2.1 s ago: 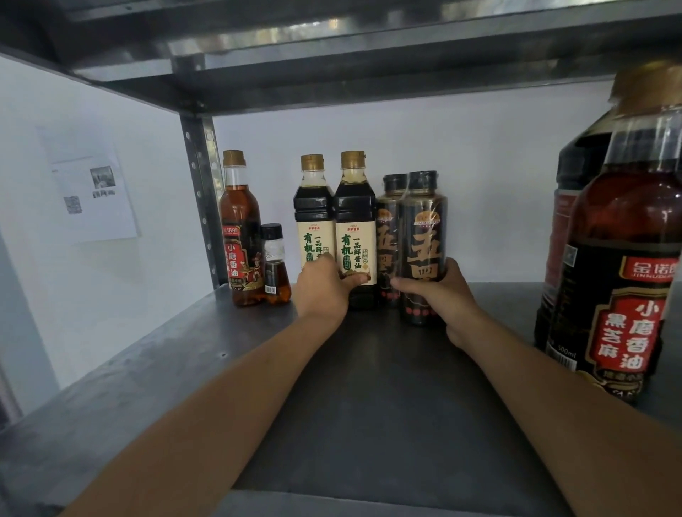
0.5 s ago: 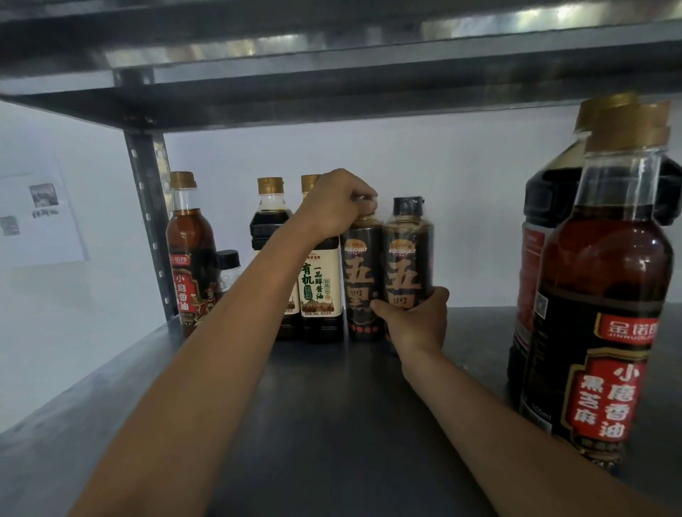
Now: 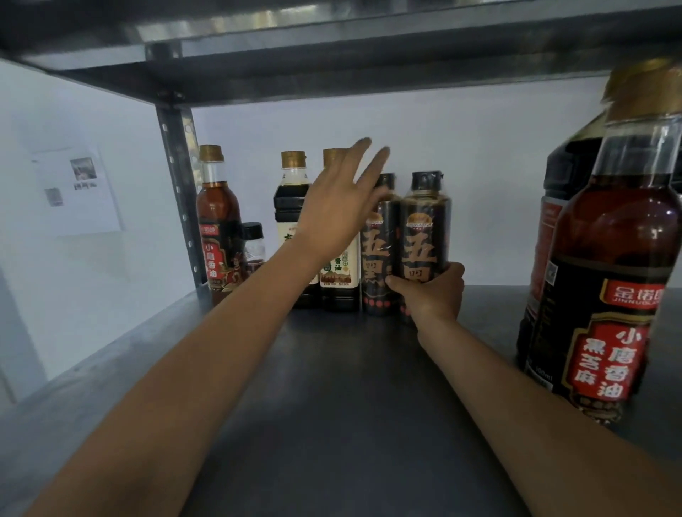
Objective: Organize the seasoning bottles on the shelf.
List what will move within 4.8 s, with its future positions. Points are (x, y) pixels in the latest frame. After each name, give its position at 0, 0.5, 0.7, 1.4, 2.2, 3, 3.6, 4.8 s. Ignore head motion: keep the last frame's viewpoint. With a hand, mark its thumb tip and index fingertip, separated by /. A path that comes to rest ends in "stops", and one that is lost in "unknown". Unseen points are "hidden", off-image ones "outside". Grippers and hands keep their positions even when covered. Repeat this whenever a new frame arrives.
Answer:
red-label sesame oil bottle: (607, 267) (607, 267) (607, 267) (607, 267) (619, 272) (611, 273) (284, 263) (250, 239)
green-label camellia oil bottle: hidden hidden hidden outside outside outside (532, 304) (316, 242)
left hand: (382, 184)/(378, 155) (343, 295)/(365, 263) (343, 296)/(365, 264) (363, 300)/(374, 263) (676, 418)/(606, 330) (659, 429)/(581, 342) (311, 375)/(299, 315) (253, 310)/(251, 269)
right hand: (385, 278)/(431, 267) (390, 285)/(432, 271) (390, 286)/(432, 271) (394, 311)/(444, 281) outside outside outside/(511, 376) (305, 330)/(336, 280)

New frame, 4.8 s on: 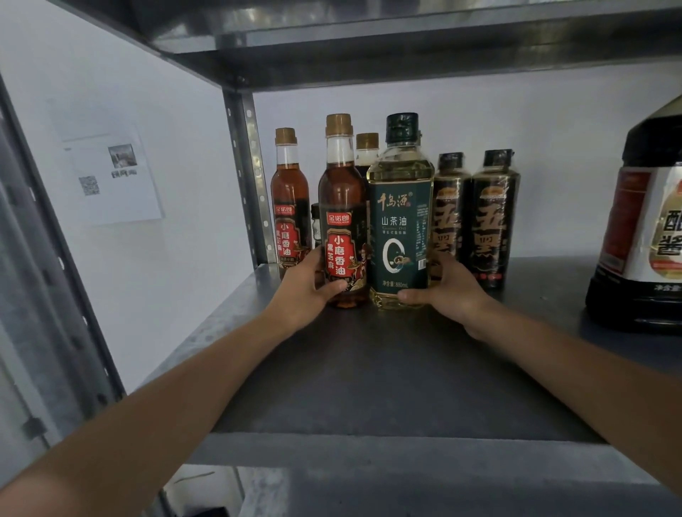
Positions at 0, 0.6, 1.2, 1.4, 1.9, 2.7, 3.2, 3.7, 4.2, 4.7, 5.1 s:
large white-label soy sauce bottle: (645, 219) (645, 219) (645, 219) (645, 219) (640, 204) (565, 201) (494, 201) (478, 198) (449, 202) stops
left hand: (345, 281)/(335, 245) (347, 285)/(337, 259) (470, 344)/(449, 326) (600, 354)/(559, 319) (641, 308)/(604, 288) (560, 305)/(526, 289) (482, 292)/(455, 285) (465, 286)/(441, 280) (590, 350)/(560, 339) outside outside
right hand: (397, 296)/(414, 252) (397, 294)/(415, 251) (564, 372)/(523, 332) outside/(667, 348) outside/(662, 262) (579, 311)/(569, 264) (495, 295)/(494, 262) (481, 291)/(484, 265) (595, 351)/(560, 325) outside outside

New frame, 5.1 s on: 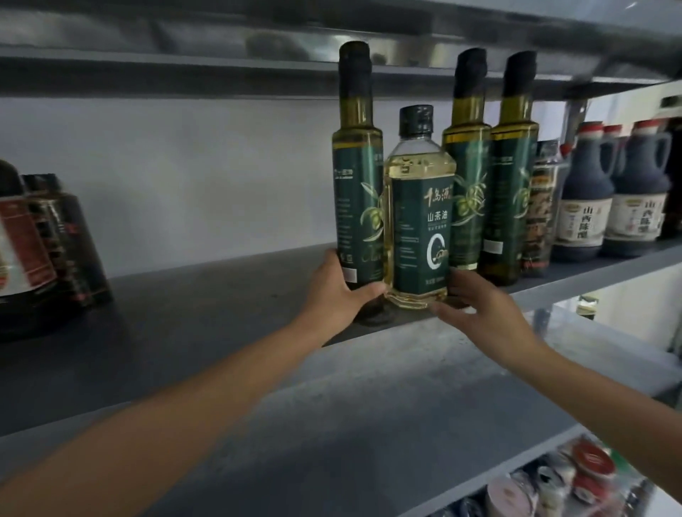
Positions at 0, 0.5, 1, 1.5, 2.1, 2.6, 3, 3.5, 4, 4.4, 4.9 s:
tall olive oil bottle: (359, 197) (336, 193) (211, 202) (31, 218) outside outside outside outside (53, 214) (55, 213) (57, 226)
green-label camellia oil bottle: (419, 211) (393, 214) (276, 221) (130, 232) (112, 232) (124, 227) (133, 220) (116, 220) stops
left hand: (386, 284)/(356, 253) (354, 283)/(331, 247) (231, 295)/(218, 255) (61, 322)/(56, 268) (10, 331)/(18, 271) outside/(6, 280) outside (9, 335)/(3, 293) (18, 324)/(26, 317) (20, 331)/(30, 324) (153, 339)/(159, 329)
right hand: (422, 309)/(430, 279) (379, 299)/(412, 268) (274, 312)/(298, 272) (121, 323)/(151, 265) (100, 318)/(119, 261) (103, 309)/(136, 255) (116, 290)/(144, 248) outside/(20, 266) (54, 301)/(86, 265) (56, 299)/(95, 264) (174, 345)/(175, 329)

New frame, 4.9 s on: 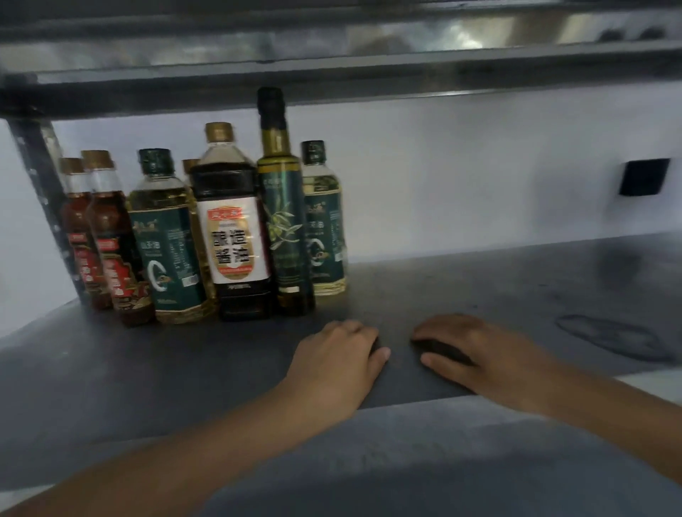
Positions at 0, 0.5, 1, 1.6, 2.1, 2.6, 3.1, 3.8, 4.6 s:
tall olive oil bottle: outside outside outside outside (573, 196) (430, 206) (334, 211) (334, 211) (329, 208)
tall olive oil bottle: hidden outside outside outside (656, 191) (491, 201) (382, 205) (372, 205) (364, 204)
left hand: (391, 340)/(380, 329) outside outside outside/(672, 257) (579, 282)/(551, 259) (441, 288)/(424, 262) (346, 288)/(339, 271) (343, 127)/(321, 96) (334, 119)/(315, 86)
right hand: (416, 350)/(401, 332) outside outside outside (585, 299)/(599, 254) (491, 317)/(465, 273) (383, 310)/(380, 270) (375, 307)/(375, 264) (367, 306)/(369, 265)

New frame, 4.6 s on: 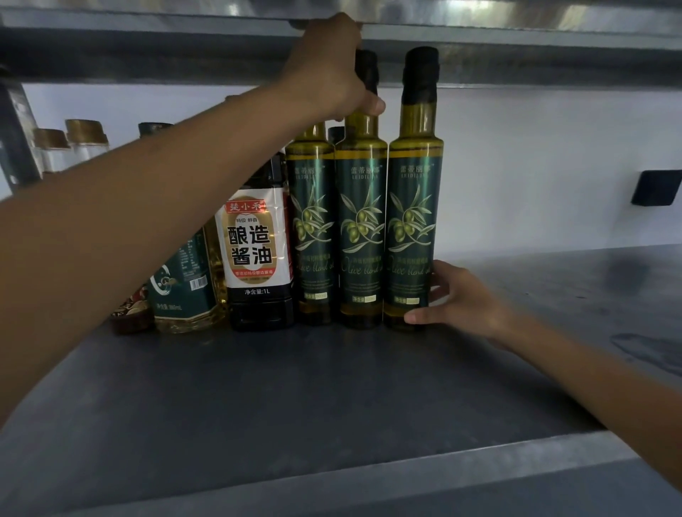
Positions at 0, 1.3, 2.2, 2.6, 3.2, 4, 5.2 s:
black bottle with copper characters: outside outside outside outside outside (478, 246) (450, 247)
left hand: (386, 100)/(362, 61) outside outside outside outside (480, 342)/(459, 337) (634, 343)/(595, 344)
right hand: (404, 319)/(403, 271) outside outside outside outside (469, 309)/(462, 267) (667, 349)/(652, 343)

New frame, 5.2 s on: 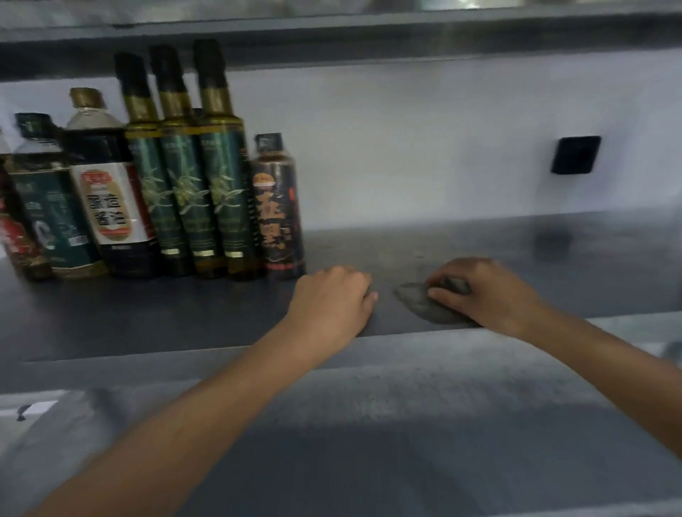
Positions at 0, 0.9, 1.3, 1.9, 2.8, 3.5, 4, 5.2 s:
red-capped vinegar jug: outside outside outside outside (589, 194) (572, 195) (576, 197) (581, 200)
red-capped vinegar jug: outside outside outside outside (655, 193) (661, 193) outside (669, 194)
left hand: (378, 284)/(364, 286) outside outside outside (613, 258)/(560, 224) (598, 269)/(540, 230) (600, 273)/(543, 231) outside
right hand: (428, 292)/(429, 289) outside outside outside (662, 268)/(648, 226) (640, 274)/(630, 222) (651, 285)/(657, 230) outside

